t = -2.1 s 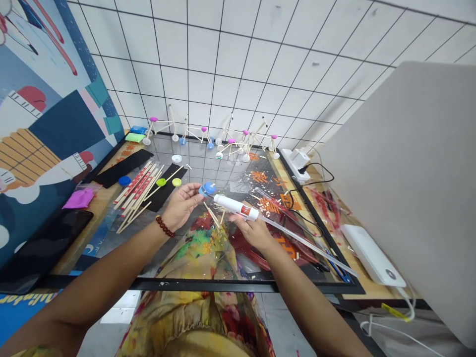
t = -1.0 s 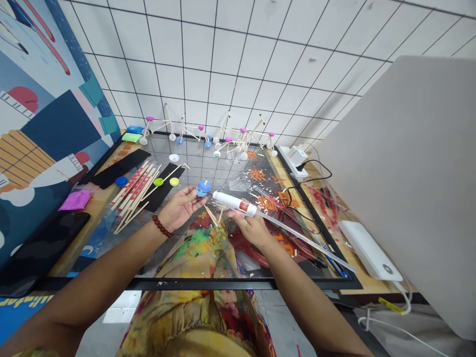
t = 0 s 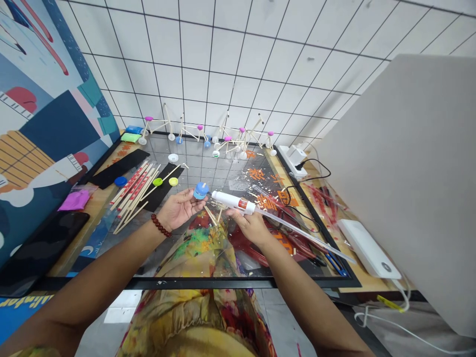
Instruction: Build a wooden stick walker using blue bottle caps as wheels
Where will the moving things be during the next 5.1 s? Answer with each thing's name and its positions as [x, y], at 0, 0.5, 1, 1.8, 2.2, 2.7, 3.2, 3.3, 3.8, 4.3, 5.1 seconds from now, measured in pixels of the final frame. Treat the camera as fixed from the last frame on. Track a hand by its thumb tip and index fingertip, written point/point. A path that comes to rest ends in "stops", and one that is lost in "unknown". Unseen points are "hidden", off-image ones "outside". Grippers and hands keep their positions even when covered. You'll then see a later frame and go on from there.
left hand: [196, 193]/[199, 191] [207, 202]/[193, 183] [204, 205]/[199, 188] [203, 204]/[199, 188] [200, 200]/[198, 186] [201, 198]/[193, 183] [201, 197]/[191, 182] [201, 197]/[191, 182] [196, 188]/[195, 186] [198, 190]/[198, 187] [199, 193]/[197, 189]

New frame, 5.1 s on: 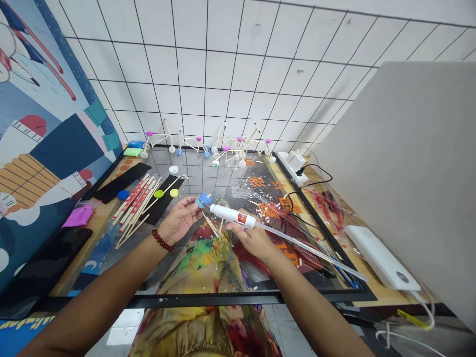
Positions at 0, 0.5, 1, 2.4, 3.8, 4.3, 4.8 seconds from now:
blue bottle-cap wheel on a short axle: [204, 201] [203, 201] [201, 199] [196, 195] [212, 214] stops
white hot glue gun: [235, 216] [235, 216] [236, 215] [268, 190] [250, 184] stops
left hand: [199, 205]/[197, 200] [198, 204]/[197, 199] [197, 203]/[198, 198] [196, 202]/[185, 191] [209, 222]/[209, 209] [210, 223]/[210, 211] [211, 224]/[213, 212]
right hand: [228, 223]/[228, 229] [228, 223]/[230, 229] [230, 221]/[227, 225] [259, 188]/[253, 194] [219, 223]/[215, 205] [221, 224]/[217, 212] [220, 225]/[216, 214]

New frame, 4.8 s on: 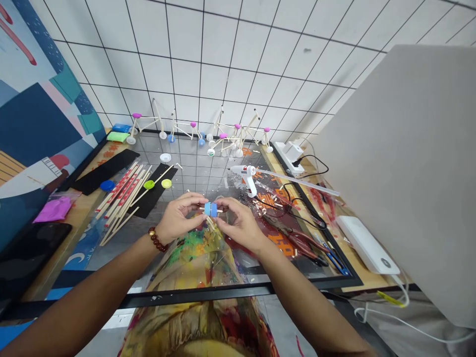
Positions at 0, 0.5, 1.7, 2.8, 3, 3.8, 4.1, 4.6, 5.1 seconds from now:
left hand: [207, 217]/[209, 204] [206, 212]/[203, 196] [206, 212]/[206, 204] [209, 217]/[208, 204] [208, 214]/[206, 205] [207, 212]/[206, 209] [206, 214]/[206, 212] [208, 216]/[207, 215] [205, 213]/[203, 200]
right hand: [217, 218]/[213, 207] [219, 211]/[217, 203] [220, 211]/[218, 209] [216, 215]/[215, 202] [217, 215]/[217, 203] [219, 210]/[216, 209] stops

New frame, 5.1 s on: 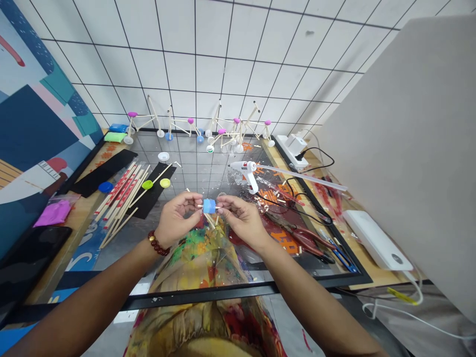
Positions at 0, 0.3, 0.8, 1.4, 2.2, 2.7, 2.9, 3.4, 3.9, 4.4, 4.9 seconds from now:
left hand: [204, 212]/[201, 199] [206, 214]/[204, 196] [206, 210]/[204, 206] [206, 213]/[205, 211] [204, 209]/[204, 208] [205, 205]/[202, 204] [204, 202]/[203, 208] [203, 208]/[203, 207] [200, 201]/[201, 200] [202, 208]/[203, 209] [206, 209]/[205, 205]
right hand: [219, 211]/[215, 200] [221, 208]/[219, 199] [220, 208]/[215, 207] [219, 210]/[213, 210] [220, 209]/[216, 211] [219, 209]/[217, 200] [220, 206]/[218, 211] [219, 208]/[217, 210] [220, 205]/[219, 206] [218, 208]/[216, 208] [219, 204]/[219, 206]

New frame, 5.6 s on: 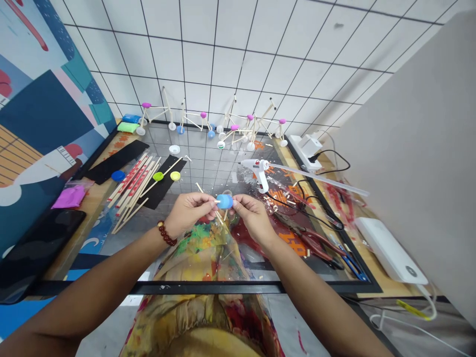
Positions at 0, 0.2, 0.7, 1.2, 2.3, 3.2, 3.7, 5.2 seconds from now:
blue bottle-cap wheel on a short axle: [225, 201] [225, 200] [219, 204] [220, 202] [218, 202] [219, 203] [210, 187] [184, 166]
left hand: [220, 205]/[217, 206] [220, 206]/[217, 205] [212, 199]/[209, 201] [210, 197]/[208, 203] [214, 199]/[208, 214] [217, 198]/[207, 213] [207, 187]/[204, 200] [187, 172]/[190, 176]
right hand: [230, 201]/[229, 206] [230, 199]/[230, 206] [224, 209]/[225, 210] [227, 205]/[225, 210] [229, 205]/[225, 204] [230, 207]/[224, 206] [238, 198]/[233, 200] [198, 226]/[188, 212]

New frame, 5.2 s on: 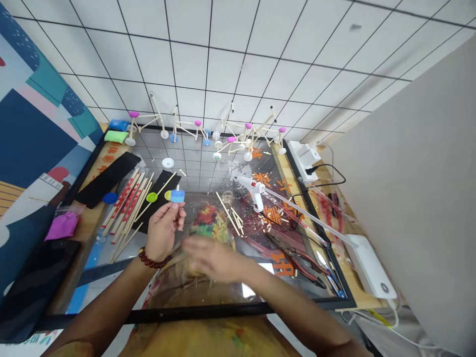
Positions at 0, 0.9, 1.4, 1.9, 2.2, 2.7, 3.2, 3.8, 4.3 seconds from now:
blue bottle-cap wheel on a short axle: [178, 196] [216, 208] [214, 210] [207, 215] [206, 216] [207, 215] [201, 221] [200, 225] [198, 224]
left hand: [182, 205]/[184, 205] [203, 235]/[207, 234] [202, 242]/[201, 248] [169, 218]/[175, 214] [188, 227]/[189, 231] [181, 225]/[184, 222] [197, 227]/[202, 217] [201, 229]/[204, 219] [203, 230]/[203, 217]
right hand: [194, 258]/[184, 242] [218, 211]/[218, 204] [216, 212]/[216, 204] [210, 221]/[210, 210] [209, 222]/[209, 212] [209, 223]/[211, 209] [209, 226]/[205, 213] [209, 223]/[204, 224] [215, 218]/[208, 219]

